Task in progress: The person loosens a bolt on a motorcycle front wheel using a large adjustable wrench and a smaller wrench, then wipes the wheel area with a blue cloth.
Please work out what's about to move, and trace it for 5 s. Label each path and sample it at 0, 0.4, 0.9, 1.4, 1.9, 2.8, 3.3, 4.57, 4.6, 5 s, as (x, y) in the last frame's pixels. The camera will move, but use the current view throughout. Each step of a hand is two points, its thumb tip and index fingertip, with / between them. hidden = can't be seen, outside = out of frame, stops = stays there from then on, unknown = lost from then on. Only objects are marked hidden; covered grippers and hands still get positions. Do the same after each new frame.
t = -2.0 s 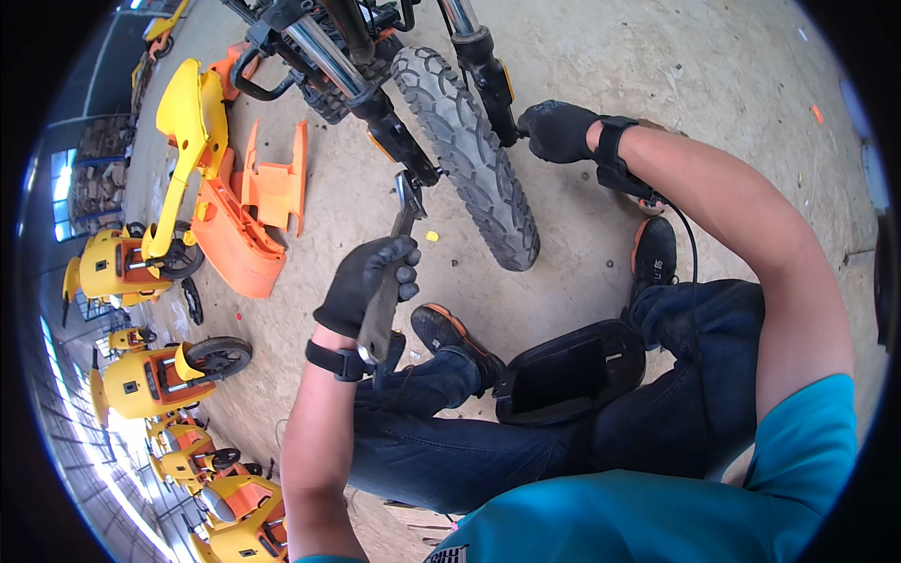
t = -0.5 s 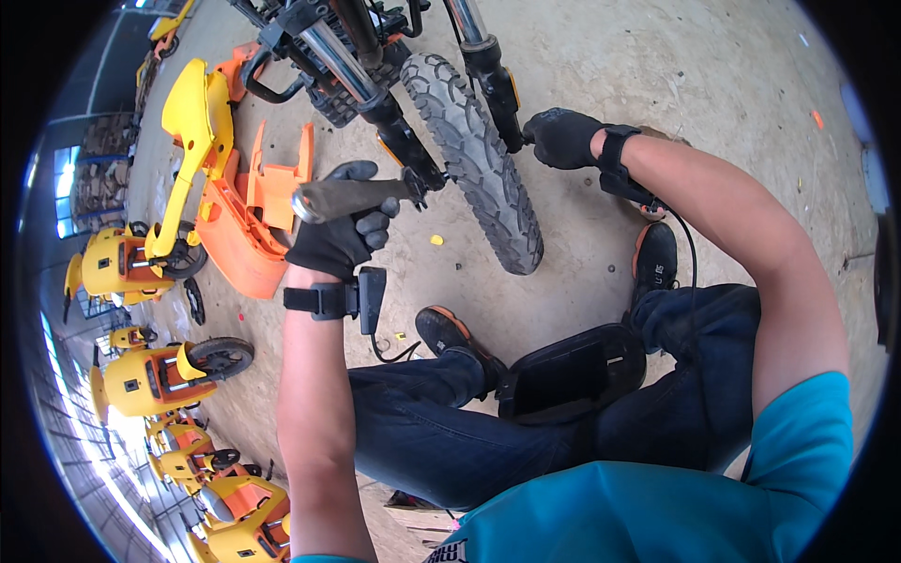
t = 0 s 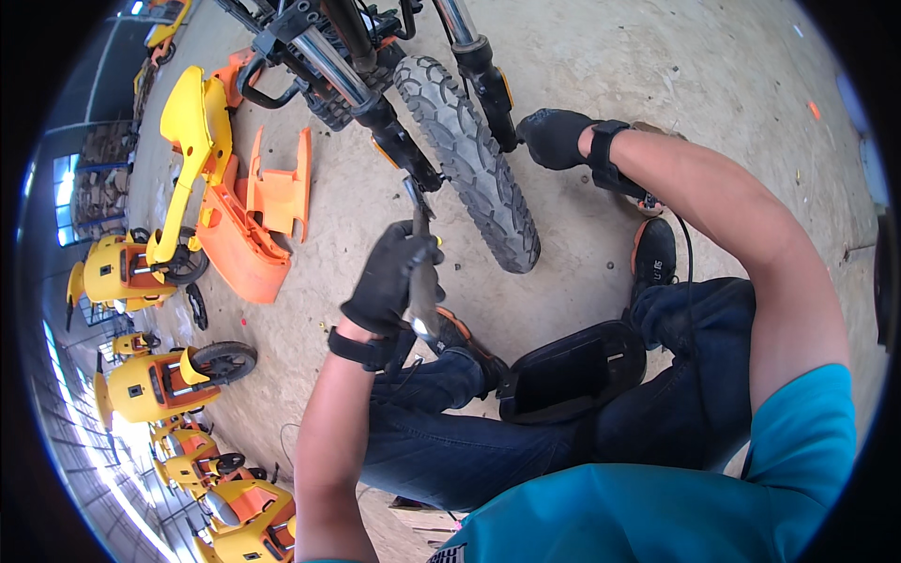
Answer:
large adjustable wrench: (421, 246) (458, 251) (463, 238) (449, 249) (457, 260) (401, 256) (386, 245) (396, 231) stops
left hand: (429, 235)/(432, 232) (488, 270)/(473, 259) (480, 236)/(478, 231) (465, 252)/(463, 249) (473, 266)/(473, 263) (408, 236)/(424, 237) (397, 217)/(416, 223) (400, 203)/(413, 201) (400, 203)/(413, 201) (400, 199)/(416, 208)

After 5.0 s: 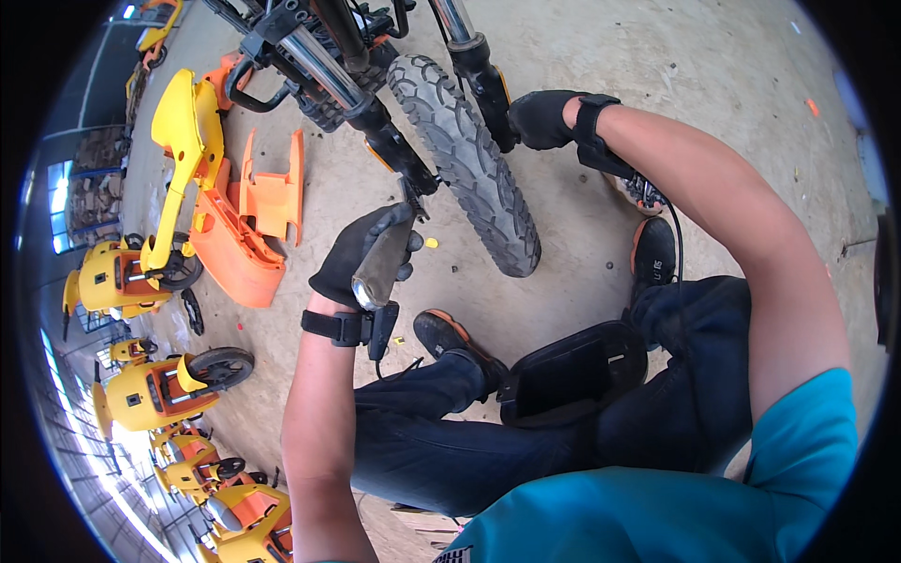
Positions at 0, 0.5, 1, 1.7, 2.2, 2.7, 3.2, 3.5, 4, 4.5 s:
large adjustable wrench: (394, 239) (393, 240) (399, 242) (420, 261) (458, 257) (455, 240) (446, 246) (447, 253) (442, 246) (454, 246)
left hand: (396, 205)/(412, 214) (395, 208)/(411, 207) (398, 210)/(414, 212) (428, 231)/(436, 242) (483, 266)/(485, 265) (476, 239)/(474, 236) (459, 248)/(461, 248) (460, 251)/(463, 249) (456, 246)/(454, 239) (467, 244)/(465, 239)

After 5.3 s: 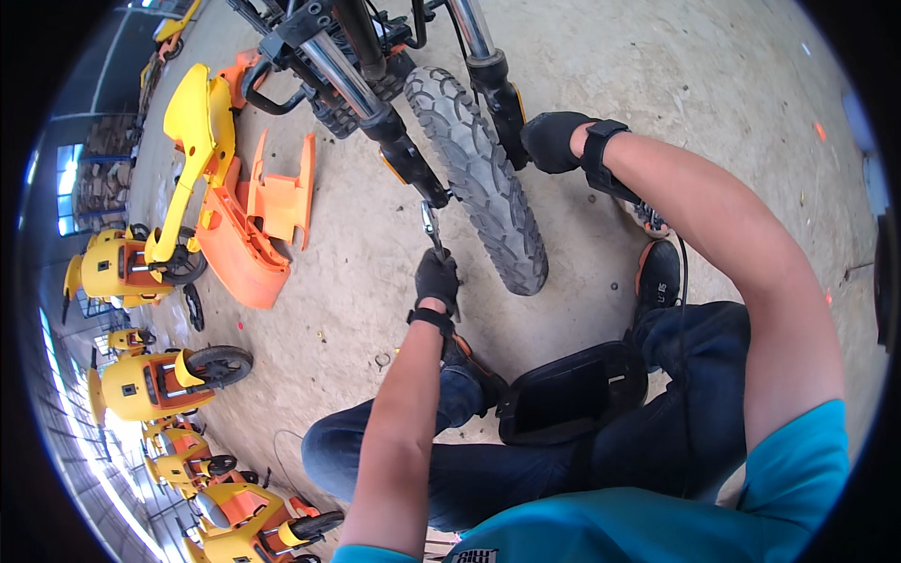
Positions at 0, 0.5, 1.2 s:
large adjustable wrench: (441, 259) (469, 259) (481, 257)
left hand: (451, 259)/(447, 256) (481, 252)/(479, 248) (490, 245)/(490, 241)

